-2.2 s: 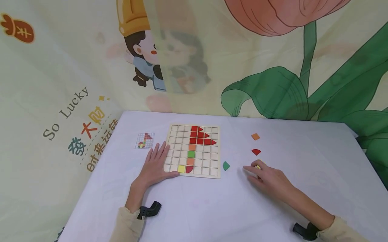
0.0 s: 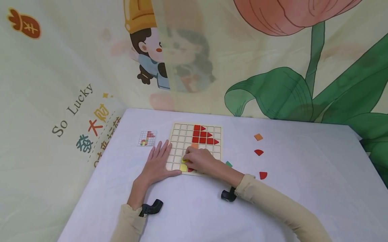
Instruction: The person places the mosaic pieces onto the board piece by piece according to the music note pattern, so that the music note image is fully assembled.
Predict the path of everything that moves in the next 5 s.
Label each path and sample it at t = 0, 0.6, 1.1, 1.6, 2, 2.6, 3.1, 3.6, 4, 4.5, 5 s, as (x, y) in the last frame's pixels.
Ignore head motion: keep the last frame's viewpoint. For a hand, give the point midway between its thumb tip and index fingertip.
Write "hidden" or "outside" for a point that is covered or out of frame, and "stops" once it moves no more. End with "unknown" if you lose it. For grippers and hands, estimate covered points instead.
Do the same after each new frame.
red quarter-circle tile: (258, 153) (258, 153) (258, 153) (258, 153) (258, 153) (259, 154) (258, 153) (209, 150) (186, 153) stops
right hand: (183, 164) (201, 164) (247, 170) (260, 171) (259, 159) (258, 157) (254, 156) (206, 154) (182, 157) stops

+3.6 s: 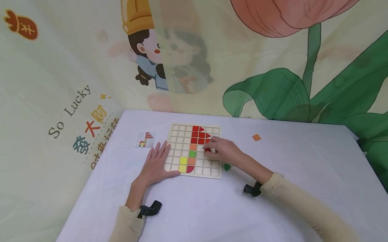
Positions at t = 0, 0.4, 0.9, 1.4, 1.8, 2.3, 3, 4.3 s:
red quarter-circle tile: (207, 149) (184, 152) stops
right hand: (205, 153) (181, 157) (180, 158) (180, 158) (187, 157) (242, 168) (259, 177) (257, 174)

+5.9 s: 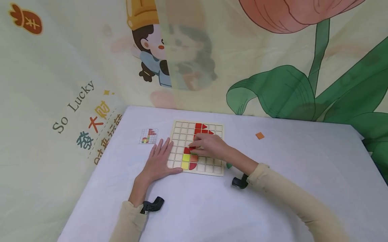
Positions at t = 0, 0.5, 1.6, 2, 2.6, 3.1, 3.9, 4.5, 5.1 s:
red quarter-circle tile: (192, 148) (180, 151) stops
orange square tile: (260, 136) (260, 136) (260, 136) (260, 136) (260, 136) (260, 137) (200, 149) (181, 158) (178, 158)
right hand: (190, 152) (178, 154) (214, 158) (252, 159) (260, 138) (260, 138) (198, 151) (177, 160) (179, 161)

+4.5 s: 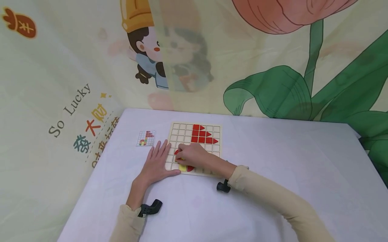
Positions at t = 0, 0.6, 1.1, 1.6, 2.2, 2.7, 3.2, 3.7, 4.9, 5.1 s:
green quarter-circle tile: (228, 165) (228, 165) (228, 165) (227, 165) (225, 163) (225, 162) (184, 161) (175, 164) stops
right hand: (175, 162) (176, 163) (218, 166) (227, 170) (226, 168) (224, 167) (182, 169) (178, 170) (183, 168) (193, 158)

